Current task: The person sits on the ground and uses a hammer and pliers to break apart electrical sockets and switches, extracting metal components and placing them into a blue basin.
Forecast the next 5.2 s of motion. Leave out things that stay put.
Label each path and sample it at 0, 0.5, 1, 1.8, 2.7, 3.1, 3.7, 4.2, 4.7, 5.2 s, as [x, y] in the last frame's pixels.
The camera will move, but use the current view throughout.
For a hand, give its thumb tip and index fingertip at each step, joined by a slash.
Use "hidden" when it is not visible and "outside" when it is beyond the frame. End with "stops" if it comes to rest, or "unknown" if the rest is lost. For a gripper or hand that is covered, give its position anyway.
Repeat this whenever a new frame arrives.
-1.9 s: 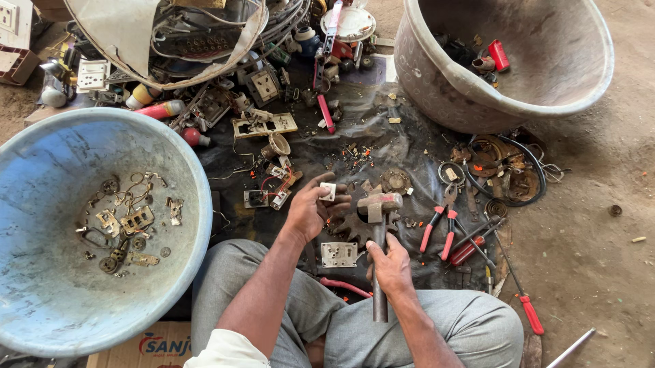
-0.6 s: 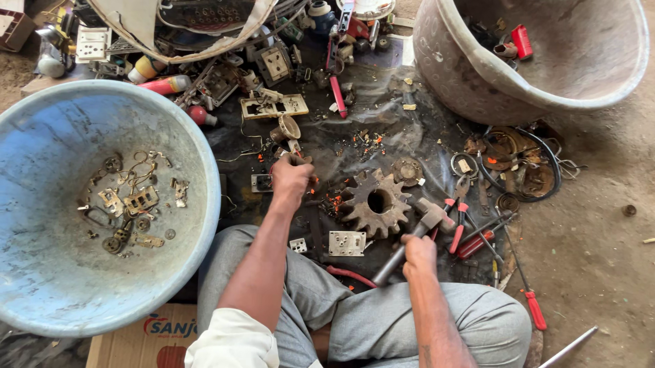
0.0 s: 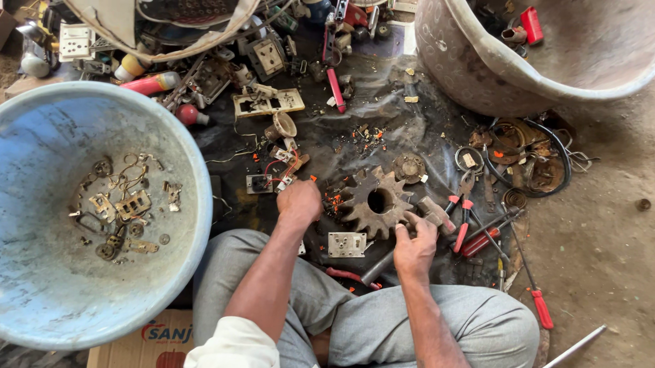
left hand: [311, 200]/[309, 197] [329, 156]/[329, 157] [296, 134]/[295, 131] [292, 129]/[294, 126] [335, 171]/[352, 166] [345, 189]/[358, 178] [356, 208]/[366, 195] [359, 212]/[364, 202] [347, 208]/[345, 191] [296, 188]/[288, 175]
right hand: [399, 225]/[407, 212] [414, 217]/[415, 208] [372, 212]/[376, 200] [327, 197]/[338, 201] [390, 208]/[390, 199] [382, 218]/[381, 207] [369, 221]/[370, 214] [371, 215]/[371, 211] [358, 192]/[360, 192] [410, 159]/[416, 153]

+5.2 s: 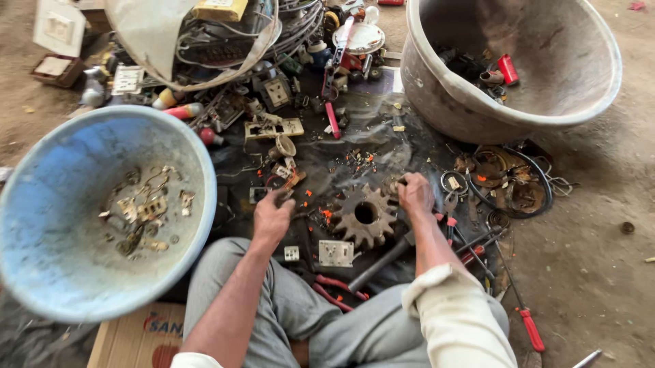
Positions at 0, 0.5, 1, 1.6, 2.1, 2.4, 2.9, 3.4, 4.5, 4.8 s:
small white switch piece: [409, 196] [409, 196] [409, 196] [422, 196] [351, 207] [341, 211] [333, 212] [333, 209] [334, 205] [340, 205]
left hand: [291, 198]/[286, 188] [271, 173]/[271, 171] [267, 180]/[264, 176] [278, 176]/[277, 174] [338, 203]/[346, 203] [338, 206]/[345, 205] [333, 201]/[340, 203] [332, 198]/[339, 200] [335, 204]/[343, 198] [335, 204]/[341, 196]
right hand: [395, 178]/[401, 173] [398, 176]/[397, 173] [282, 156]/[287, 148] [413, 199]/[415, 183] [357, 211]/[352, 203] [354, 218]/[350, 210] [335, 218]/[336, 207] [339, 213]/[338, 205] [337, 212]/[339, 209] [348, 207]/[346, 205]

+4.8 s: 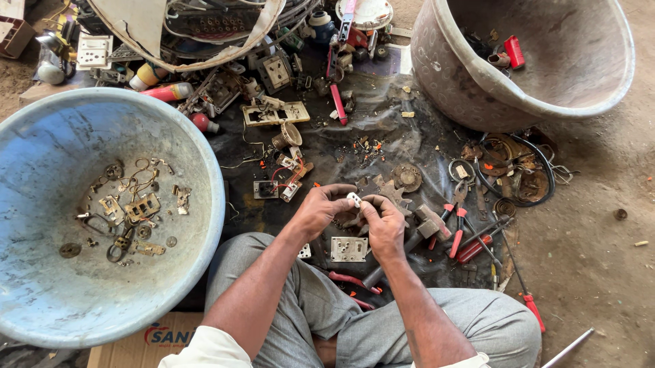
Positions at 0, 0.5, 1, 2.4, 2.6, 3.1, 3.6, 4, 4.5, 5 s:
hammer: [412, 241] [412, 241] [412, 241] [412, 241] [412, 241] [412, 241] [411, 243] [408, 244] [419, 228] [398, 209]
small white switch piece: [354, 199] [358, 201] [412, 177] [362, 210] [356, 201] [350, 206] stops
left hand: [351, 200]/[355, 190] [355, 205]/[357, 196] [348, 194]/[348, 188] [360, 207]/[370, 201] [353, 196]/[363, 193] [342, 210]/[347, 189] [351, 211]/[347, 198] [348, 207]/[343, 197] [351, 210]/[345, 202] [351, 211]/[346, 202]
right hand: [364, 203]/[361, 199] [366, 205]/[372, 185] [414, 176]/[418, 173] [372, 210]/[367, 210] [386, 217]/[383, 215] [402, 234]/[400, 231] [397, 238]/[408, 238] [385, 251]/[405, 244] [405, 246]/[423, 231] [391, 240]/[408, 214]

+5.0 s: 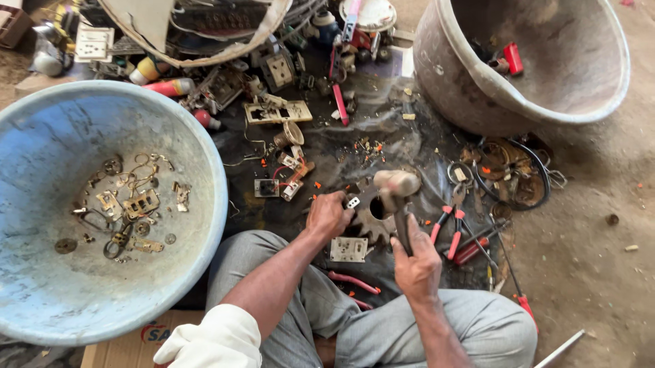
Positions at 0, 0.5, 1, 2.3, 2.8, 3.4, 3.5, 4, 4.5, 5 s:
hammer: [400, 210] [424, 236] [407, 236] [407, 241] stops
large white socket plate: [349, 249] [349, 249] [349, 249] [349, 249] [349, 249] [349, 249] [349, 249] [353, 239] [345, 204] [316, 177]
small white switch piece: [353, 202] hidden hidden hidden [363, 190] [395, 214] [387, 187] hidden hidden hidden
left hand: [352, 211]/[347, 202] [319, 201]/[315, 199] [336, 207]/[334, 210] [296, 155]/[294, 153] [313, 236]/[311, 232] [314, 182]/[307, 180] [331, 217]/[326, 214] [341, 221]/[344, 217] [341, 205]/[334, 184] [316, 180]/[304, 163]
right hand: [392, 240]/[410, 215] [409, 240]/[416, 235] [392, 242]/[405, 239] [324, 203]/[319, 198] [367, 188]/[361, 180] [405, 191]/[401, 193] [403, 167]/[395, 165] [381, 226]/[385, 213] [364, 220]/[357, 219] [439, 202]/[429, 198]

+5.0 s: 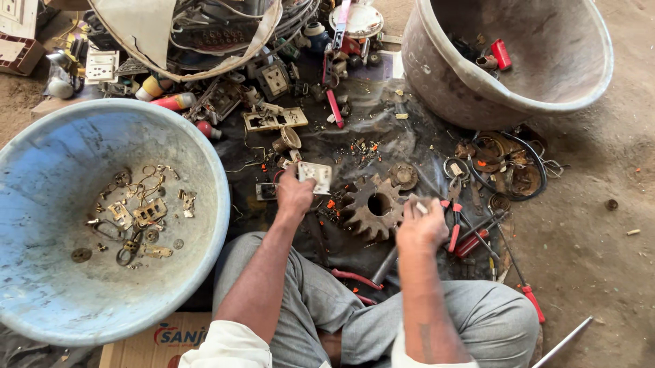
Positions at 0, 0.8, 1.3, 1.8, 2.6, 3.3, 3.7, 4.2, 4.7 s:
hammer: [403, 237] [408, 232] [425, 209] [392, 191] [399, 191] [409, 200] [413, 199] [400, 199] [396, 193]
large white socket plate: [314, 178] [348, 194] [351, 192] [351, 190] [352, 191] [349, 189] stops
left hand: [315, 182]/[302, 166] [341, 194]/[337, 186] [341, 190]/[342, 187] [340, 189]/[341, 187] [339, 188]/[340, 187] stops
right hand: [435, 195]/[425, 193] [399, 230]/[411, 224] [413, 228]/[430, 205] [393, 223]/[406, 191] [400, 218]/[414, 188] [397, 228]/[418, 198] [406, 231]/[427, 204] [401, 234]/[417, 212] [395, 226]/[408, 217]

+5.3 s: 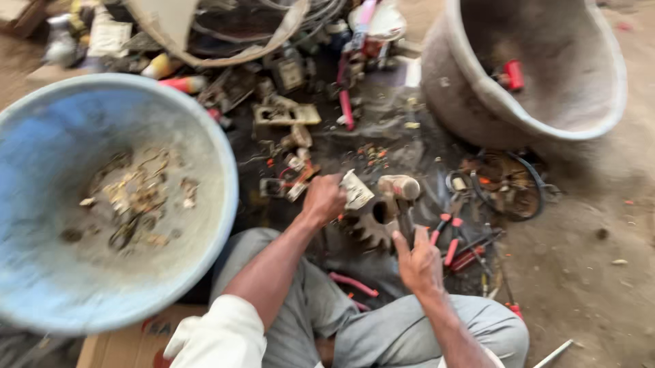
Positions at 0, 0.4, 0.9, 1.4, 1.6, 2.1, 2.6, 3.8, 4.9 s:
hammer: [403, 209] [421, 233] [400, 256] [400, 256] [400, 256] [400, 256] [400, 256] [411, 217] [387, 221]
large white socket plate: [355, 190] [354, 189] [379, 208] [366, 233] [370, 231] [384, 237] [379, 236] [359, 204] [356, 210]
left hand: [343, 189]/[342, 187] [341, 181]/[342, 172] [364, 202]/[366, 194] [377, 213]/[362, 217] [376, 216]/[363, 217] [369, 234]/[365, 230] [367, 232]/[364, 228] [349, 199]/[341, 200] [348, 202]/[345, 200]
right hand: [398, 232]/[410, 229] [414, 233]/[408, 242] [403, 227]/[401, 212] [384, 224]/[371, 219] [388, 219]/[371, 225] [390, 222]/[378, 237] [387, 223]/[374, 237] [399, 246]/[420, 220] [382, 241]/[393, 232]

